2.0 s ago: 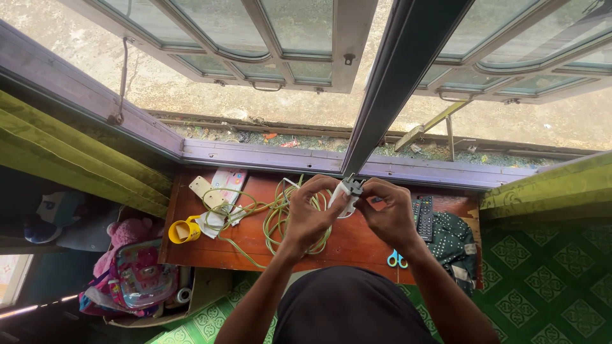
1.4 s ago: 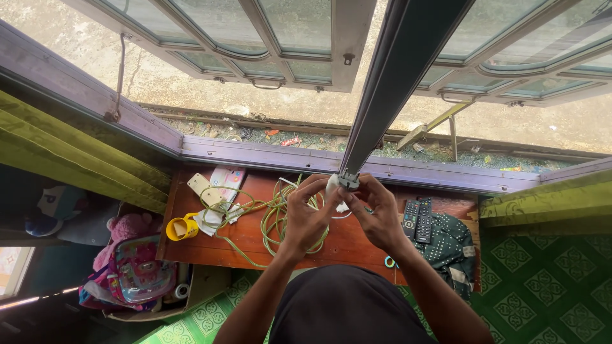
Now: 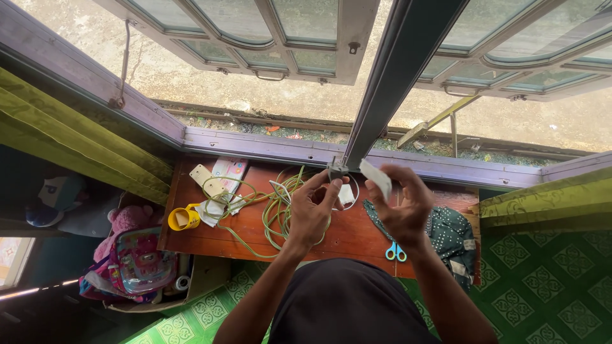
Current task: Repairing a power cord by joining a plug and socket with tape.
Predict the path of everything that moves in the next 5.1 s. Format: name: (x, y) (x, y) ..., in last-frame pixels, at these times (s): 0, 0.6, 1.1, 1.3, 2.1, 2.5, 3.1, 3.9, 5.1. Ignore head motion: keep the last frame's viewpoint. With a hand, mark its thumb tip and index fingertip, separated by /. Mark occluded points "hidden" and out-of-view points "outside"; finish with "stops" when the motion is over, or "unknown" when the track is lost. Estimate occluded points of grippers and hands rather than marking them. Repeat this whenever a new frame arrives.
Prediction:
grey power cord with plug: (337, 171) (346, 174) (351, 178) (343, 175) (336, 195) (335, 196) (334, 192) (329, 189) (332, 181)
white wipe: (376, 178) (352, 185) (364, 194) (375, 188) (362, 184) (344, 185) (354, 186) (341, 190) (367, 185)
left hand: (339, 183)/(343, 173) (344, 190)/(345, 168) (347, 191)/(348, 167) (338, 188)/(345, 171) (327, 197)/(338, 186) (328, 198)/(338, 187) (323, 189)/(338, 186) (317, 189)/(336, 187) (331, 188)/(337, 173)
right hand: (370, 184)/(383, 168) (353, 186)/(359, 174) (369, 181)/(368, 175) (377, 180)/(377, 173) (355, 197)/(361, 177) (348, 197)/(350, 186) (356, 195)/(356, 187) (339, 203)/(338, 196) (366, 188)/(365, 182)

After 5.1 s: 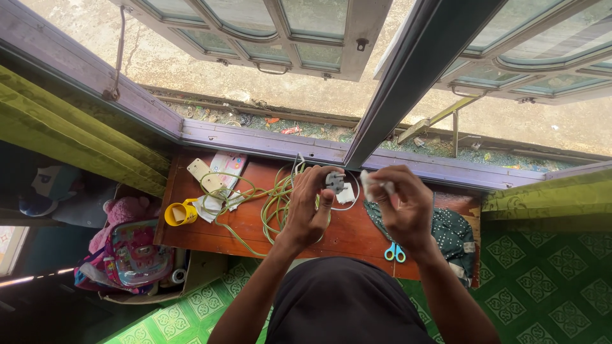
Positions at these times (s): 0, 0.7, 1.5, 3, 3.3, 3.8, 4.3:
grey power cord with plug: (335, 182) (340, 179) (336, 182) (334, 174) (336, 178) (338, 184) (329, 198)
white wipe: (370, 185) (348, 179) (368, 183) (347, 182) (350, 183) (344, 191) (336, 200)
left hand: (334, 188)/(339, 173) (340, 188)/(338, 168) (329, 190)/(330, 166) (332, 185)/(325, 168) (334, 188)/(328, 172) (339, 197)/(329, 179) (332, 211)/(331, 200)
right hand: (369, 189)/(368, 183) (352, 190)/(347, 180) (366, 185)/(368, 174) (345, 188)/(349, 180) (358, 179)/(349, 174) (346, 198)/(336, 194) (346, 203)/(328, 211)

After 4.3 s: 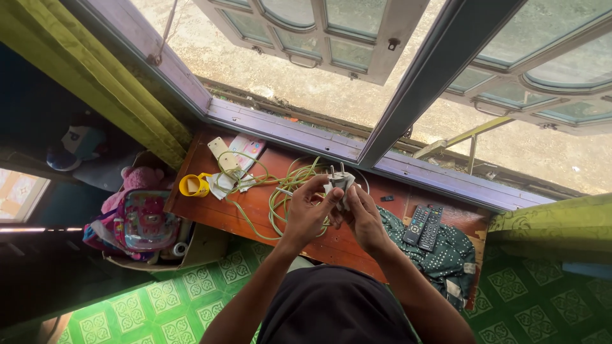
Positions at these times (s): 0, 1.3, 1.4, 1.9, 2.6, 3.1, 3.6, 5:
grey power cord with plug: (338, 182) (320, 176) (318, 178) (288, 199) (290, 197) (268, 203) (266, 206) (288, 218)
white wipe: (344, 185) (274, 184) (270, 182) (249, 192) (241, 201) (234, 191) (241, 212) (255, 215)
left hand: (339, 192)/(340, 184) (270, 188)/(255, 164) (264, 192)/(243, 169) (242, 202)/(237, 194) (228, 204)/(225, 173) (229, 194)/(228, 188) (240, 214)/(239, 200) (255, 215)/(258, 209)
right hand: (354, 190)/(335, 195) (290, 199)/(308, 200) (286, 197)/(304, 199) (257, 202)/(263, 200) (257, 214)/(274, 219) (260, 213)/(253, 201) (264, 217)/(265, 205) (285, 215)/(279, 214)

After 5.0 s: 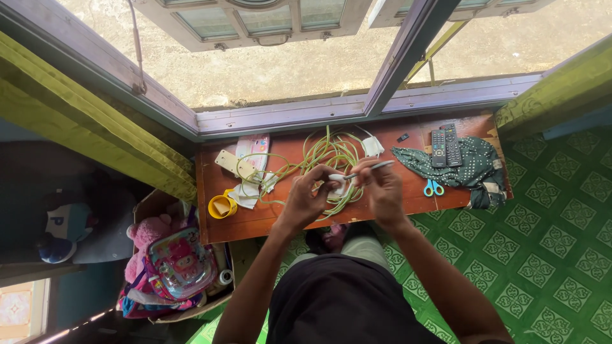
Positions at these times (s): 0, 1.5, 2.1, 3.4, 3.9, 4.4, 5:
grey power cord with plug: (368, 169) (434, 139) (457, 112) (479, 76) (483, 77) (475, 77) (431, 70)
white wipe: (337, 183) (371, 161) (404, 132) (422, 104) (422, 106) (389, 119) (392, 117)
left hand: (336, 182)/(337, 176) (371, 152)/(370, 145) (404, 131)/(405, 126) (417, 109)/(417, 99) (418, 106)/(420, 101) (387, 118)/(386, 115) (387, 117)/(388, 112)
right hand: (362, 169)/(355, 172) (415, 135)/(410, 137) (435, 123)/(428, 115) (450, 85)/(457, 78) (461, 79)/(456, 81) (493, 69)/(476, 74) (437, 103)/(437, 97)

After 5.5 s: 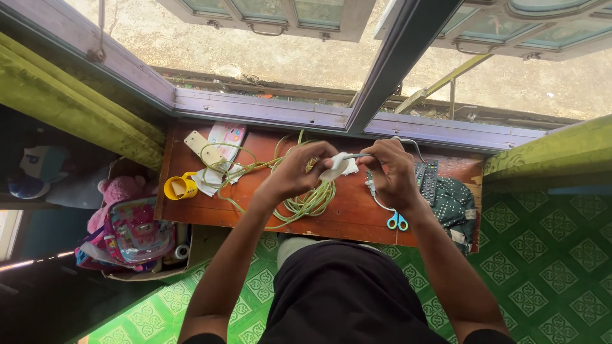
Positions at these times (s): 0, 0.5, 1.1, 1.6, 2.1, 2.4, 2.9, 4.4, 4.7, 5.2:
grey power cord with plug: (382, 153) (381, 146) (337, 146) (332, 161) (305, 129) (291, 137) (308, 128) (376, 138) (379, 155) (359, 195)
white wipe: (338, 166) (295, 166) (289, 169) (293, 172) (298, 172) (305, 169) (321, 150) (260, 149) (245, 148) (257, 161)
left hand: (333, 164)/(336, 159) (292, 161)/(294, 160) (285, 168)/(286, 166) (281, 176)/(286, 169) (292, 178)/(295, 168) (301, 173)/(301, 164) (311, 154)/(314, 146) (256, 147)/(260, 147) (245, 147)/(246, 146) (256, 161)/(258, 158)
right hand: (360, 157)/(361, 160) (417, 143)/(408, 144) (318, 184)/(318, 180) (295, 185)/(292, 176) (307, 177)/(307, 173) (309, 176)/(306, 171) (329, 160)/(327, 150) (358, 162)/(356, 157) (355, 168)/(348, 167) (365, 190)/(368, 177)

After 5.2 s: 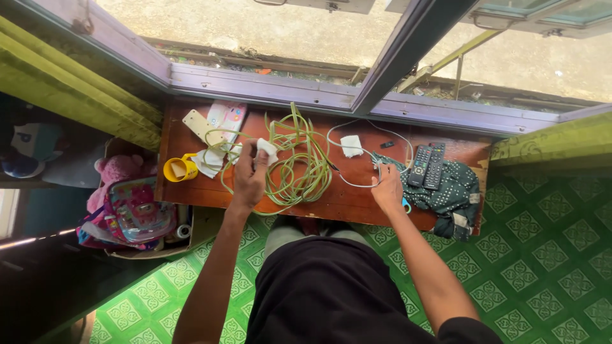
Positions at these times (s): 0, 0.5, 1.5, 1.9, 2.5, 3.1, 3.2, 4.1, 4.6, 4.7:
grey power cord with plug: (368, 183) (375, 186) (330, 131) (311, 125) (303, 124) (237, 154) (230, 161) (208, 168) (168, 163) (163, 161)
white wipe: (267, 151) (249, 154) (251, 168) (241, 157) (254, 143) (130, 176) (129, 183) (166, 169) (114, 179) (111, 179)
left hand: (266, 151)/(268, 148) (247, 150)/(250, 151) (246, 164)/(251, 166) (239, 156)/(240, 154) (257, 146)/(248, 142) (138, 179)/(124, 173) (128, 182)/(124, 181) (169, 169)/(175, 164) (115, 179)/(116, 177) (111, 178)/(112, 173)
right hand: (374, 179)/(378, 165) (386, 169)/(389, 166) (279, 132)/(297, 125) (281, 143)/(274, 127) (272, 146)/(276, 130) (274, 137)/(267, 112) (269, 129)/(261, 114) (218, 157)/(213, 144) (215, 171)/(212, 166) (212, 169)/(212, 166)

